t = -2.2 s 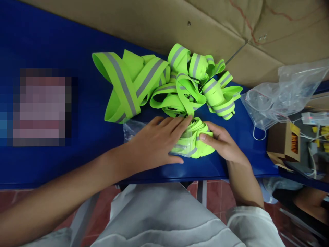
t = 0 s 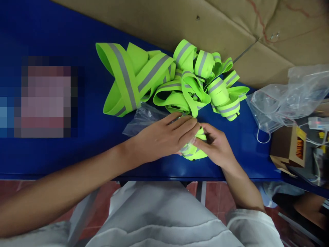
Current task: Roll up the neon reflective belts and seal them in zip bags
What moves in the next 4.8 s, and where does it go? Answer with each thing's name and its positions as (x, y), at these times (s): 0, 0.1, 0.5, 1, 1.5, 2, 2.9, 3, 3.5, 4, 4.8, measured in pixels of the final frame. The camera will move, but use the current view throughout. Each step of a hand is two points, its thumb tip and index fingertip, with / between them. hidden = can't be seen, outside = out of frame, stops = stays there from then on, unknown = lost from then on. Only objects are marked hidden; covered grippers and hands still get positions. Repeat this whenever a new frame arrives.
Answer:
neon reflective belt: (192, 144) (193, 144) (194, 134) (192, 139) (194, 135) (192, 135) (189, 142) (189, 143) (184, 141) (183, 148) (172, 153)
clear zip bag: (152, 123) (151, 123) (152, 124) (155, 128) (154, 125) (153, 125) (165, 138) (165, 138) (177, 143) (173, 151) (174, 148)
left hand: (180, 138)/(198, 126) (180, 140)/(198, 126) (185, 140)/(194, 114) (182, 141)/(197, 123) (187, 136)/(196, 117) (186, 139)/(196, 116) (194, 162)/(196, 128) (194, 167)/(196, 130) (200, 156)/(192, 132) (196, 146)/(190, 138) (197, 130)/(192, 128)
right hand: (187, 142)/(192, 134) (187, 140)/(192, 133) (198, 134)/(200, 119) (196, 138)/(195, 133) (195, 139)/(201, 126) (187, 156)/(195, 124) (191, 155)/(195, 135) (192, 156)/(195, 137) (194, 137)/(198, 136) (200, 133)/(199, 132) (210, 152)/(195, 152)

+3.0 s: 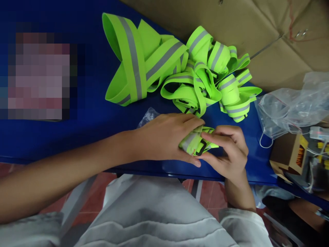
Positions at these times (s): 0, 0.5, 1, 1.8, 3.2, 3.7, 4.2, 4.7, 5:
neon reflective belt: (195, 141) (190, 139) (187, 145) (177, 150) (177, 156) (176, 160) (176, 163) (175, 165) (175, 159)
clear zip bag: (170, 134) (182, 140) (177, 147) (179, 145) (180, 149) (178, 151) (179, 154) (178, 156) (177, 152)
left hand: (198, 166)/(203, 128) (208, 156)/(199, 130) (204, 145)/(196, 136) (207, 129)/(199, 126) (196, 118)/(192, 129) (197, 121)/(191, 130) (198, 129)/(193, 136) (197, 134)/(192, 139) (195, 126)/(192, 128)
right hand: (197, 155)/(204, 135) (201, 135)/(204, 135) (207, 132)/(205, 131) (218, 153)/(200, 151) (211, 133)/(210, 134) (206, 135)/(208, 137) (201, 137)/(202, 139) (200, 139)/(201, 140) (203, 134)/(203, 133)

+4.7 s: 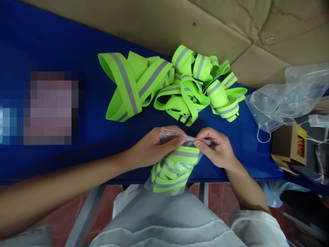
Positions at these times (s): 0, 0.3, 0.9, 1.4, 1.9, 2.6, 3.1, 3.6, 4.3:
neon reflective belt: (174, 169) (173, 165) (177, 161) (175, 166) (174, 169) (173, 171) (172, 175) (175, 171) (176, 171)
clear zip bag: (175, 161) (174, 157) (178, 155) (176, 160) (175, 163) (174, 164) (172, 169) (175, 167) (176, 165)
left hand: (189, 139)/(187, 143) (187, 132)/(186, 134) (181, 127)/(186, 127) (186, 138)/(188, 137) (187, 139)/(187, 137) (187, 144)/(184, 140) (186, 147)/(186, 147) (184, 141)/(188, 139) (183, 134)/(182, 134)
right hand: (194, 142)/(196, 143) (197, 138)/(197, 136) (201, 134)/(201, 135) (193, 141)/(194, 141) (194, 144)/(196, 143) (191, 146)/(193, 146) (189, 148)/(189, 148) (192, 141)/(193, 142) (194, 142)/(194, 142)

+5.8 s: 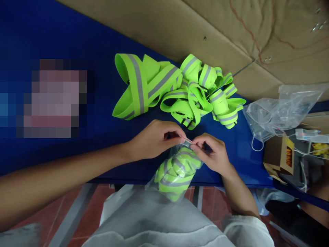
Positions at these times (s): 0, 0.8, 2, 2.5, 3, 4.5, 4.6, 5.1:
neon reflective belt: (177, 173) (175, 163) (186, 143) outside hidden (87, 29) stops
clear zip bag: (176, 168) (175, 158) (193, 134) outside hidden (88, 20) stops
neon reflective belt: (143, 83) (143, 83) (143, 83) (143, 83) (143, 83) (174, 121) (176, 118) (175, 111)
neon reflective belt: (187, 104) (187, 104) (187, 104) (187, 104) (187, 104) (206, 115) (207, 114) (215, 114)
left hand: (185, 140)/(186, 142) (184, 127)/(186, 130) (191, 137)/(193, 112) unknown
right hand: (192, 147)/(193, 145) (199, 144)/(198, 142) (191, 154)/(188, 142) (217, 132)/(210, 125) (206, 130)/(200, 129) (190, 139)/(189, 128) (191, 138)/(189, 129) (214, 129)/(206, 129)

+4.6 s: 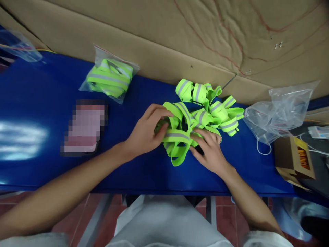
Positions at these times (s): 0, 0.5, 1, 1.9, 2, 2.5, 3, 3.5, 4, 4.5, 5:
neon reflective belt: (175, 130) (175, 124) (176, 146) (192, 155) (187, 155) (184, 158) (174, 158) (155, 134) (156, 136) (158, 114) (171, 122)
neon reflective belt: (203, 123) (210, 122) (206, 120) stops
left hand: (166, 126)/(174, 119) (166, 128)/(169, 107) (173, 124)/(179, 131) (184, 155)/(187, 129) (180, 145)/(181, 125) (182, 155)/(186, 130) (177, 139)/(179, 143) (142, 98)/(151, 108) (146, 99)/(156, 113) unknown
right hand: (192, 147)/(189, 138) (212, 136)/(204, 136) (186, 151)/(185, 130) (211, 132)/(209, 119) (219, 135)/(219, 117) (204, 143)/(203, 130) (192, 158)/(188, 149) (183, 166)/(173, 160) (172, 176)/(170, 155) (185, 157)/(182, 163) (186, 157)/(186, 154)

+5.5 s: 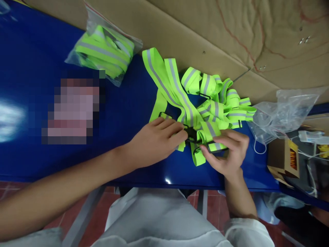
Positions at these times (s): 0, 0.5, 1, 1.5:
left hand: (172, 139)/(180, 140) (180, 148)/(186, 151) (186, 148)/(188, 136) (180, 143)/(181, 142)
right hand: (202, 145)/(213, 139) (187, 152)/(193, 132) (186, 151)/(194, 128) (183, 153)/(186, 134)

